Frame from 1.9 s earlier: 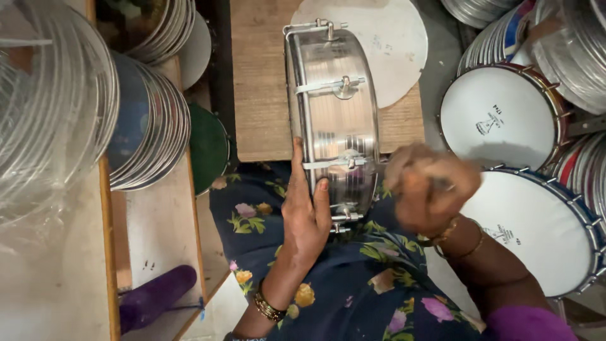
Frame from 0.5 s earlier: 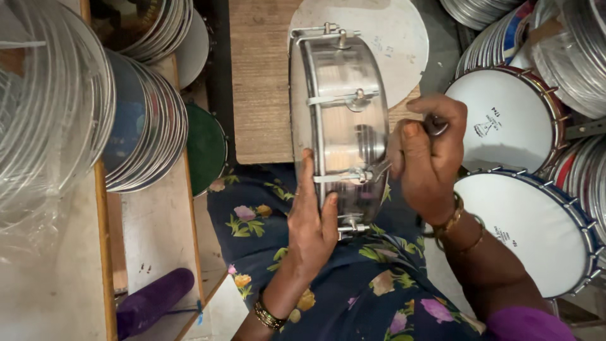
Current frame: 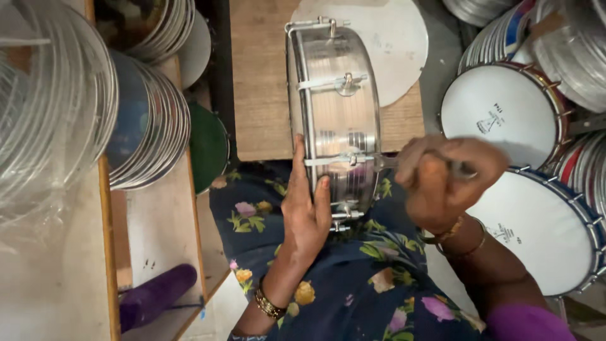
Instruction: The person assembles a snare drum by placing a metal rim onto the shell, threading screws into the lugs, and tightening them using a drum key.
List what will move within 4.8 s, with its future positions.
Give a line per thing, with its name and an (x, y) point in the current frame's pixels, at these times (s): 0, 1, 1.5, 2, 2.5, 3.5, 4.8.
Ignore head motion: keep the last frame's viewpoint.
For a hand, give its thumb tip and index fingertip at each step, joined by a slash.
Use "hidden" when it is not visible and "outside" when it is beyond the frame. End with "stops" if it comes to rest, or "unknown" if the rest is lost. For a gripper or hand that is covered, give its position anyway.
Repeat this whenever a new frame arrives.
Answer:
silver metal snare drum: (334, 124) (334, 128) (336, 126) (339, 125) (340, 126) (308, 151) (300, 142)
small metal wrench (drum key): (422, 165) (384, 133) (403, 162) (417, 163) (400, 149) (368, 225) (355, 176)
left hand: (323, 177)/(297, 144) (319, 182)/(296, 148) (325, 185)/(300, 152) (328, 184)/(306, 149) (330, 185)/(307, 151) (272, 167)/(256, 137) (300, 197)/(277, 195)
right hand: (419, 156)/(436, 149) (391, 111)/(390, 92) (400, 157)/(407, 144) (417, 149)/(430, 134) (401, 134)/(405, 114) (368, 219)/(382, 213) (352, 165)/(348, 162)

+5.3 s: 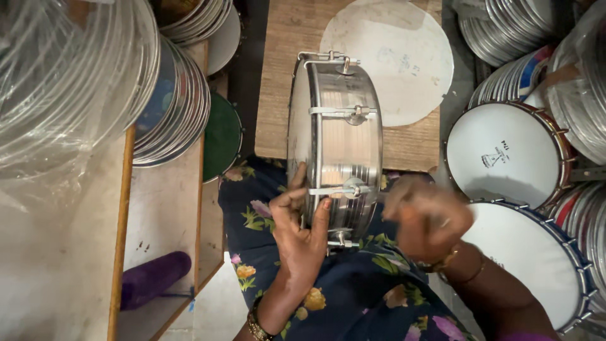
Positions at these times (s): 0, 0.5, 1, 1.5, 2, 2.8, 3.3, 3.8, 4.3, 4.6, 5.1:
small metal wrench (drum key): (409, 206) (376, 152) (398, 203) (412, 195) (379, 158) (379, 165) (385, 202) (395, 167) (406, 177) (410, 165) (401, 219)
left hand: (326, 202)/(304, 192) (326, 205)/(307, 193) (327, 209)/(306, 196) (327, 205)/(307, 191) (329, 211)/(308, 199) (326, 211)/(305, 200) (327, 204)/(307, 190) (328, 207)/(308, 193) (336, 214)/(315, 199) (334, 212)/(314, 197) (344, 216)/(311, 181)
right hand: (400, 214)/(397, 197) (377, 135)/(369, 111) (389, 197)/(390, 202) (406, 191)/(413, 173) (376, 146)/(366, 128) (377, 154)/(368, 131) (382, 213)/(377, 217) (393, 156)/(392, 127) (403, 169)/(404, 154) (411, 154)/(414, 127) (394, 237)/(395, 233)

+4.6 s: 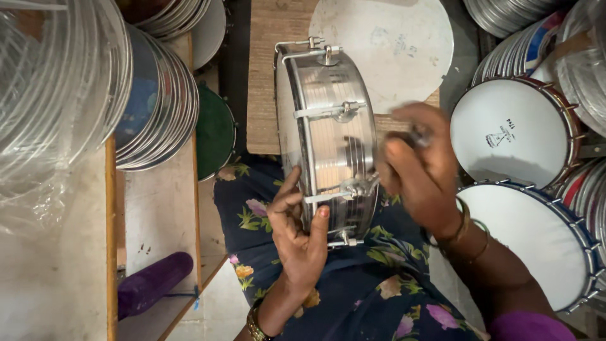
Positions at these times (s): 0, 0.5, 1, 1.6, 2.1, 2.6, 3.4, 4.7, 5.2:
small metal wrench (drum key): (396, 159) (388, 216) (403, 187) (389, 170) (386, 213) (394, 217) (400, 178) (384, 216) (401, 182)
left hand: (323, 208)/(300, 194) (332, 213)/(296, 179) (326, 208)/(294, 169) (327, 213)/(298, 175) (325, 211)/(295, 174) (329, 213)/(298, 174) (327, 212)/(298, 173) (324, 211)/(293, 172) (329, 213)/(301, 173)
right hand: (396, 147)/(399, 118) (383, 235)/(382, 233) (402, 174)/(410, 150) (387, 157)/(387, 133) (400, 227)/(386, 223) (422, 233)/(390, 233) (399, 169)/(405, 137) (394, 234)/(382, 222) (398, 174)/(409, 153)

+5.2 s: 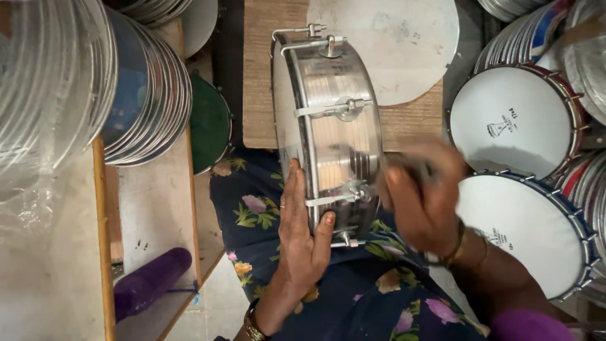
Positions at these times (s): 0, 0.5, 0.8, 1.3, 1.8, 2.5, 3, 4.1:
silver metal snare drum: (328, 135) (325, 142) (325, 139) (325, 138) (326, 137) (323, 140) (323, 136) (331, 156)
small metal wrench (drum key): (400, 179) (401, 206) (386, 210) (387, 159) (384, 216) (394, 158) (381, 209) (376, 145)
left hand: (327, 211)/(297, 171) (322, 205)/(291, 166) (324, 208)/(294, 167) (325, 207)/(294, 167) (324, 207)/(294, 166) (321, 205)/(291, 165) (321, 204)/(291, 164) (330, 121)/(264, 78)
right hand: (396, 172)/(407, 149) (390, 198)/(406, 188) (388, 220)/(394, 232) (381, 146)/(381, 114) (382, 224)/(367, 221) (389, 147)/(393, 109) (381, 213)/(371, 214) (364, 124)/(371, 77)

